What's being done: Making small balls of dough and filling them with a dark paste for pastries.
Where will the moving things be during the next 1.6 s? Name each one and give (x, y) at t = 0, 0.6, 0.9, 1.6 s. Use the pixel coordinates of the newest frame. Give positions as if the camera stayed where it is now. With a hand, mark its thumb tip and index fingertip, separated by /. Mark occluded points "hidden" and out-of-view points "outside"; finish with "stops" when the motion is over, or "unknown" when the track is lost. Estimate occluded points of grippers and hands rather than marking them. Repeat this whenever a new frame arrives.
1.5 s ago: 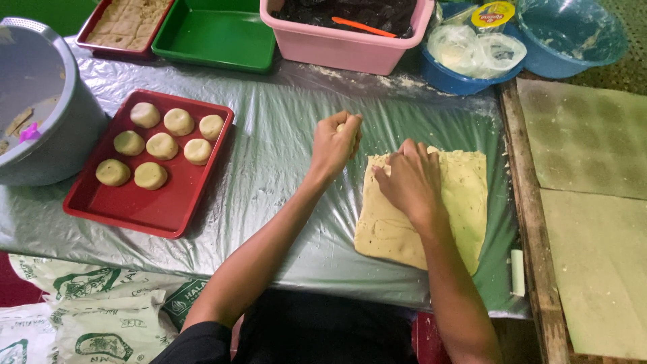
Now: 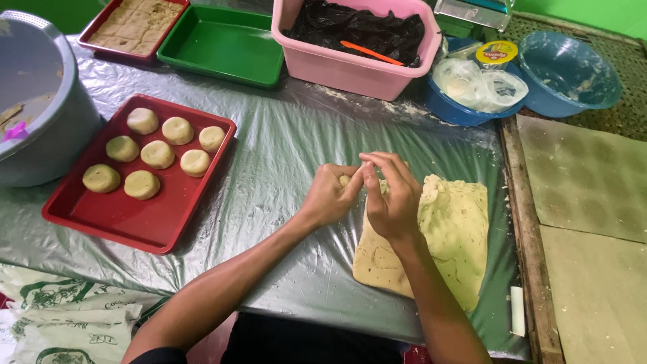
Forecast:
small lump of yellowish dough: (346, 181) (349, 181) (351, 181) (366, 201)
left hand: (369, 172)/(356, 200) (347, 165)/(348, 194) (348, 166)/(357, 179) (315, 145)/(376, 156)
right hand: (368, 165)/(359, 158) (369, 161)/(363, 150) (367, 165)/(364, 147) (368, 167)/(357, 194)

